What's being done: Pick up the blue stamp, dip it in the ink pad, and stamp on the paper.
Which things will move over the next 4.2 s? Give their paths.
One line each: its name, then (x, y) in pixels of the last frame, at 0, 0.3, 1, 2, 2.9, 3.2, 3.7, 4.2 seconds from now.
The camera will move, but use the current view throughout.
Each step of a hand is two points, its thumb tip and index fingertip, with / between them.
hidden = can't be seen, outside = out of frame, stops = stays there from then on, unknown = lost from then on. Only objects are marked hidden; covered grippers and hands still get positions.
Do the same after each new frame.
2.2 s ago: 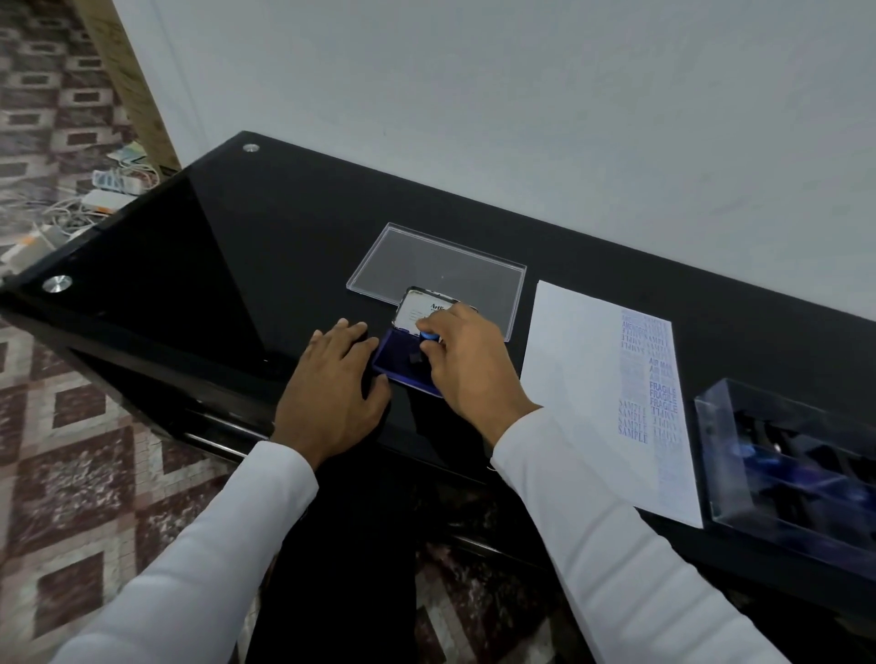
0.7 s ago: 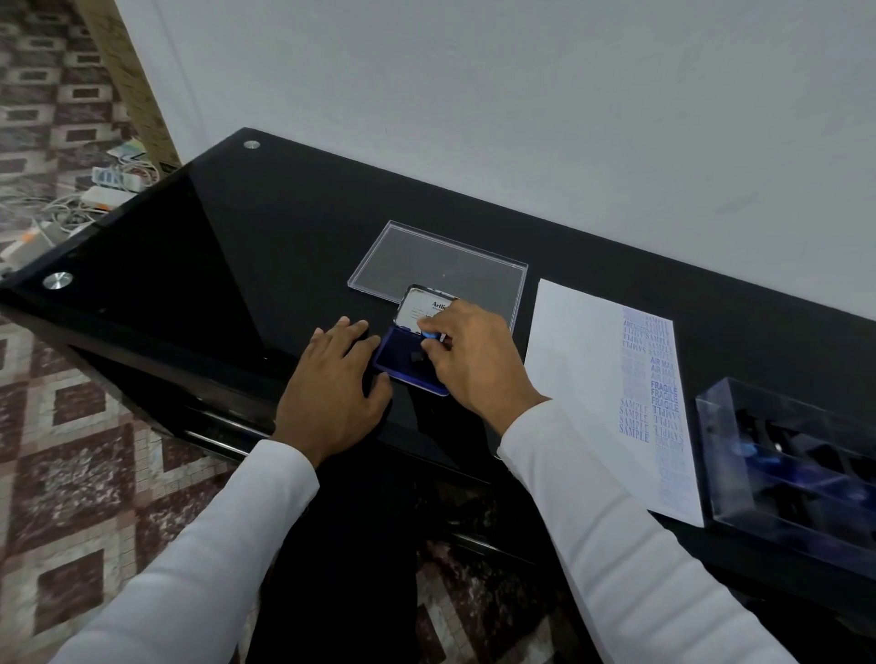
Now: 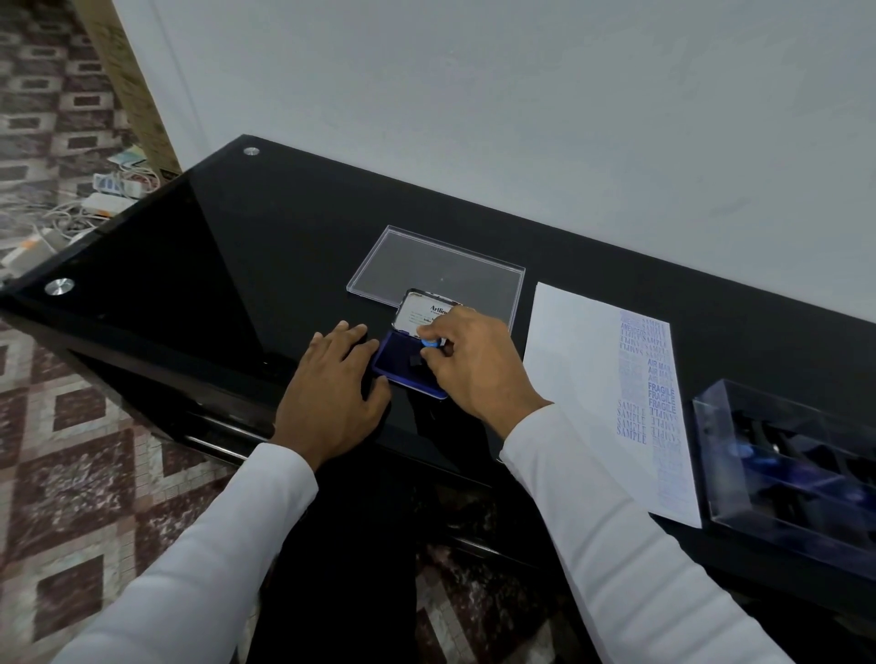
black rubber stamp with blue cap: (426, 349) (426, 348) (555, 377) (662, 434) (652, 436) stops
left hand: (385, 376)/(374, 337) (385, 375)/(374, 335) (520, 391)/(512, 337) (603, 422)/(597, 386) stops
right hand: (426, 347)/(422, 328) (427, 343)/(422, 322) (562, 376)/(561, 351) (667, 430)/(667, 408) (654, 430)/(656, 410) (655, 436)/(656, 420) (654, 433)/(655, 419) (655, 426)/(652, 406)

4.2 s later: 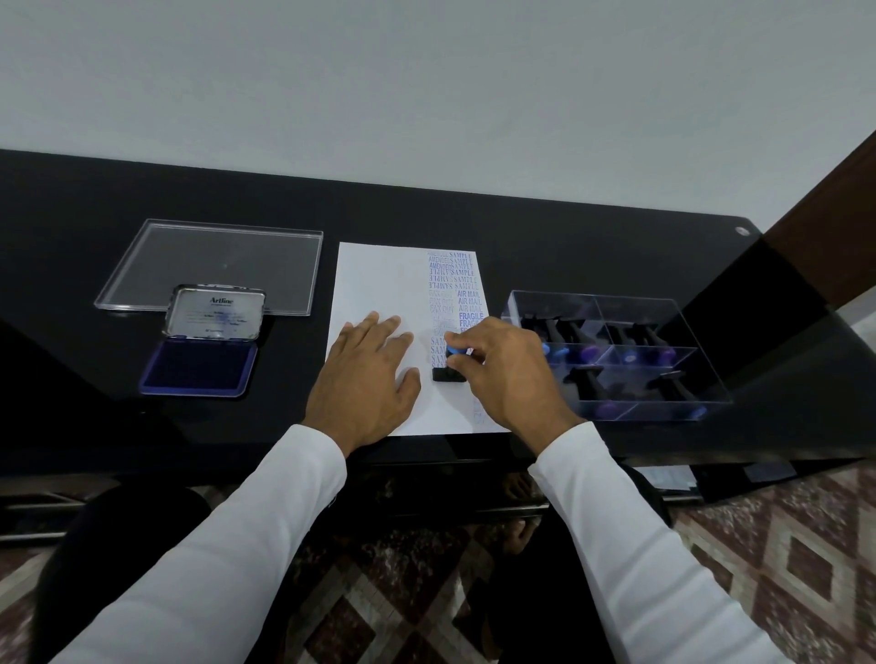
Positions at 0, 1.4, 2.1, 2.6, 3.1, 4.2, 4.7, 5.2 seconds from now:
black rubber stamp with blue cap: (450, 361) (451, 362) (485, 332) (494, 332) (495, 332) (374, 326) (221, 331) (176, 354)
left hand: (412, 365)/(407, 330) (415, 364)/(408, 329) (412, 365)/(407, 331) (412, 366)/(407, 333) (412, 365)/(407, 332) (316, 369)/(304, 325) (170, 399)/(145, 355) (148, 398)/(134, 363)
right hand: (451, 353)/(447, 335) (451, 357)/(449, 342) (504, 323)/(505, 311) (521, 320)/(523, 311) (520, 320)/(522, 310) (394, 315)/(397, 298) (227, 325)/(218, 307) (180, 350)/(171, 331)

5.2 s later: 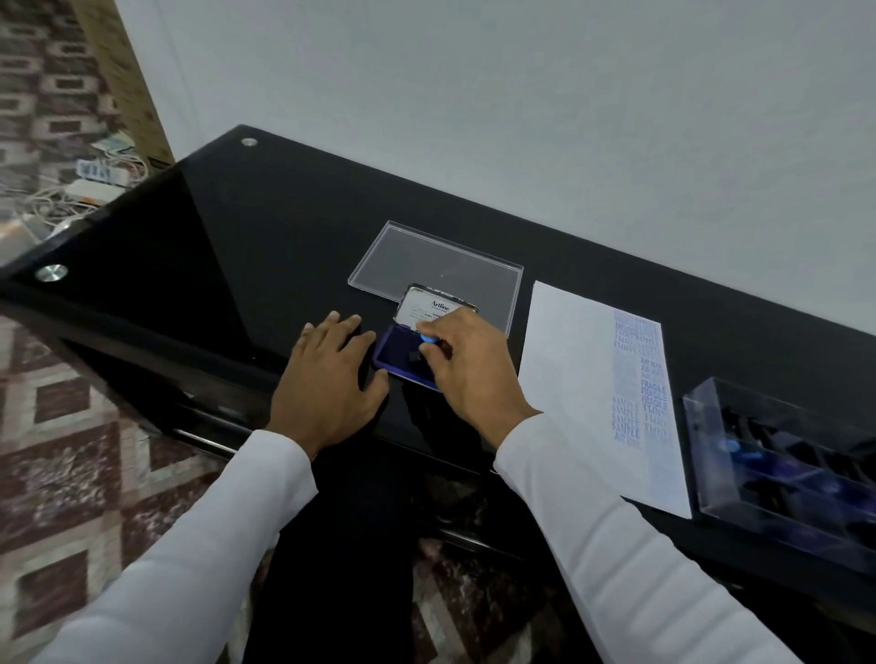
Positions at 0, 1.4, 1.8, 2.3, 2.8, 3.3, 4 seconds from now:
black rubber stamp with blue cap: (423, 345) (425, 342) (425, 345) (424, 345) (425, 343) (425, 344) (594, 394)
left hand: (381, 372)/(367, 338) (382, 372)/(368, 334) (383, 371)/(369, 333) (381, 371)/(367, 333) (382, 371)/(368, 333) (386, 367)/(369, 321) (551, 397)/(539, 348)
right hand: (428, 343)/(424, 325) (426, 339)/(425, 320) (426, 347)/(425, 331) (426, 345)/(425, 328) (427, 340)/(427, 319) (426, 343)/(426, 319) (601, 391)/(602, 371)

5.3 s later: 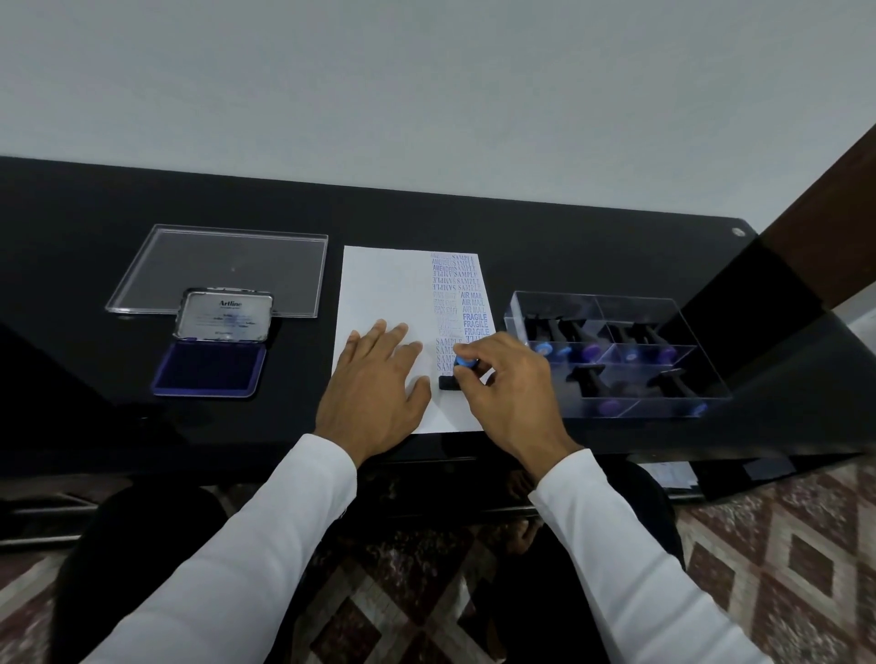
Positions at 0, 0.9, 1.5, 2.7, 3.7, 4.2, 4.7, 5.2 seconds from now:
black rubber stamp with blue cap: (458, 371) (457, 373) (456, 373) (456, 369) (456, 371) (493, 340) (502, 340) (502, 341)
right hand: (460, 365)/(459, 347) (459, 370)/(459, 357) (460, 368)/(460, 358) (456, 360)/(456, 340) (456, 364)/(456, 346) (514, 329)/(514, 317) (529, 329)/(524, 314) (529, 332)/(523, 316)

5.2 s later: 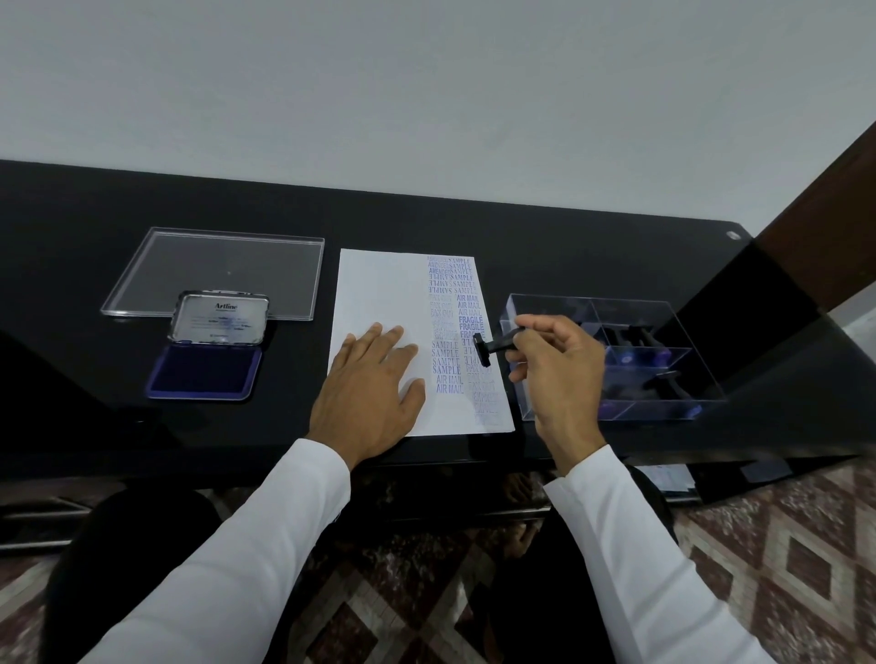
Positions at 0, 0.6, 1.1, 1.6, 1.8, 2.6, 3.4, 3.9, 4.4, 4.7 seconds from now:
black rubber stamp with blue cap: (497, 344) (496, 341) (411, 340) (251, 340) (200, 339) (186, 353) (188, 355) (187, 351) (186, 351) (186, 359)
left hand: (416, 377)/(413, 346) (416, 376)/(413, 345) (345, 369)/(336, 329) (186, 386)/(168, 345) (158, 393)/(139, 351) (155, 402)/(142, 367) stops
right hand: (524, 334)/(517, 318) (522, 331)/(517, 314) (436, 327)/(427, 310) (257, 331)/(253, 310) (202, 335)/(196, 314) (183, 348)/(180, 330) (186, 354)/(186, 340) (181, 345)/(179, 325) (180, 340)/(181, 318) (182, 359)/(183, 347)

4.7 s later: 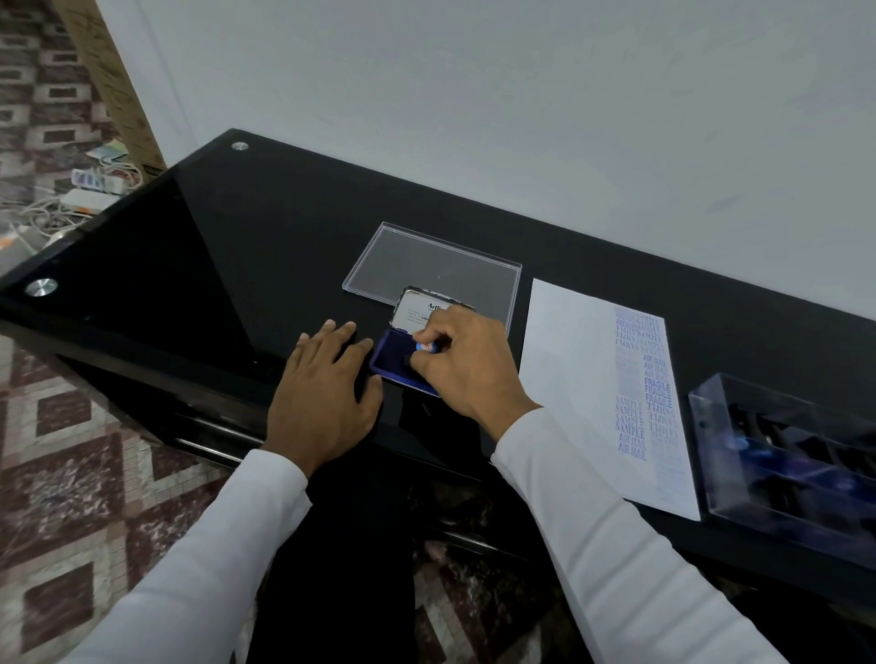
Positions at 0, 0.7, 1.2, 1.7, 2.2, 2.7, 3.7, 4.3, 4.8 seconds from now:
black rubber stamp with blue cap: (420, 352) (421, 348) (424, 346) (549, 381) (657, 432) (666, 452) (656, 453) stops
left hand: (375, 378)/(365, 341) (376, 378)/(365, 341) (378, 375)/(367, 334) (502, 389)/(492, 345) (605, 429)/(598, 385) (605, 433)/(600, 395) stops
right hand: (418, 351)/(420, 341) (421, 343)/(420, 328) (425, 341)/(426, 319) (553, 373)/(552, 354) (666, 421)/(660, 406) (674, 442)/(671, 424) (661, 445)/(658, 430) (657, 457)/(661, 449) (656, 446)/(657, 432)

